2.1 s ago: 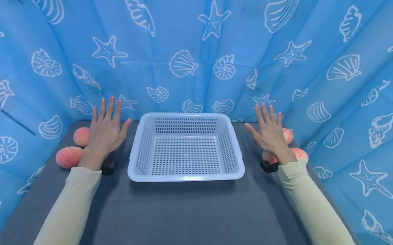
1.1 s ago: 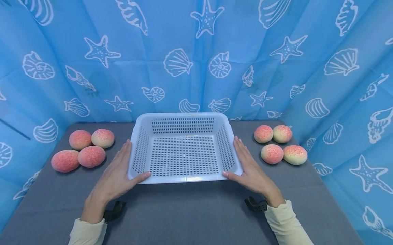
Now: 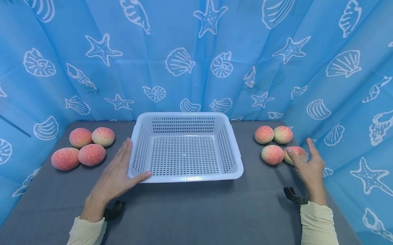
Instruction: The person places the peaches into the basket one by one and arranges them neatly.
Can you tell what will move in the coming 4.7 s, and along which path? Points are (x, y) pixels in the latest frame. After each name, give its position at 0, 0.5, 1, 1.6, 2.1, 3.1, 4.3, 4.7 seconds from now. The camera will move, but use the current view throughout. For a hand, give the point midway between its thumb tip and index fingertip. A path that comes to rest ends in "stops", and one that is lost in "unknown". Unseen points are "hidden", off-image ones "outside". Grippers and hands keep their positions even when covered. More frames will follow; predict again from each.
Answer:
pink and yellow peach: (296, 155) (296, 156) (297, 156) (299, 153) (290, 135) (200, 103) (157, 135) (157, 137)
right hand: (303, 143) (307, 155) (304, 156) (307, 154) (299, 136) (208, 104) (161, 135) (161, 137)

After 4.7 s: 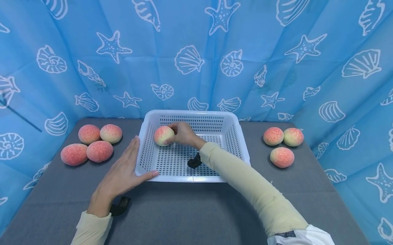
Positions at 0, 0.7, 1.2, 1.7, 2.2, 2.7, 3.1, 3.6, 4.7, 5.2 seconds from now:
pink and yellow peach: (282, 157) (282, 157) (282, 157) (282, 157) (282, 157) (282, 157) (282, 157) (282, 157) (292, 146) (291, 139)
right hand: (168, 136) (168, 137) (178, 124) (211, 121) (252, 127) (279, 137) (297, 143) (288, 154) (296, 146) (294, 138)

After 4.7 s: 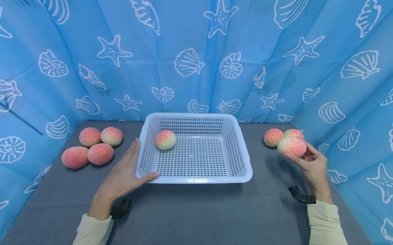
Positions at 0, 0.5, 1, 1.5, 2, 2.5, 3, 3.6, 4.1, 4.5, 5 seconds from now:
pink and yellow peach: (292, 148) (291, 140) (259, 114) (214, 101) (194, 119) (188, 133) (187, 140) (192, 143) (185, 140) stops
right hand: (296, 147) (294, 139) (263, 112) (216, 101) (194, 118) (188, 134) (189, 142) (195, 142) (187, 141) (191, 135) (205, 120)

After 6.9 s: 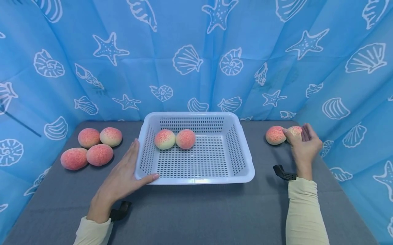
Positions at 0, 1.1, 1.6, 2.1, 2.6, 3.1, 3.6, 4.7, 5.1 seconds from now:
pink and yellow peach: (296, 135) (297, 135) (304, 132) (308, 118) (306, 110) (266, 111) (231, 122) (206, 123) (205, 132)
right hand: (301, 126) (301, 133) (308, 130) (314, 118) (309, 109) (271, 112) (238, 123) (210, 123) (209, 133)

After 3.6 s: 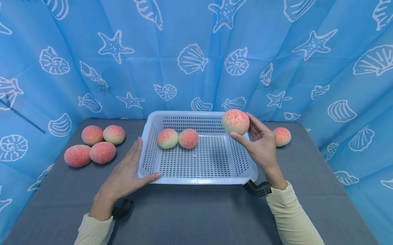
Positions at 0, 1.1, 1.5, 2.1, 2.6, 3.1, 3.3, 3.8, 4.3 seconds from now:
pink and yellow peach: (236, 122) (209, 123) (209, 132) (209, 137) (212, 138) (209, 138) stops
right hand: (242, 123) (214, 123) (212, 133) (213, 137) (216, 139) (214, 140) (214, 140) (214, 139) (217, 130)

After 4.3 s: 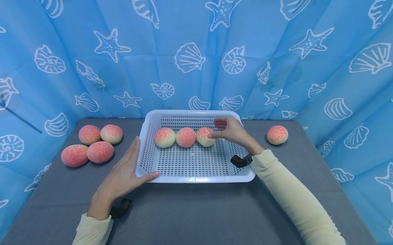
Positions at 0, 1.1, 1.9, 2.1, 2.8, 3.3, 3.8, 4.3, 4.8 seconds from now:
pink and yellow peach: (277, 135) (277, 135) (277, 135) (277, 135) (277, 135) (277, 134) (277, 132) (285, 118) (286, 113)
right hand: (214, 128) (233, 127) (289, 115) (289, 117) (287, 131) (283, 132) (283, 129) (289, 114) (289, 109)

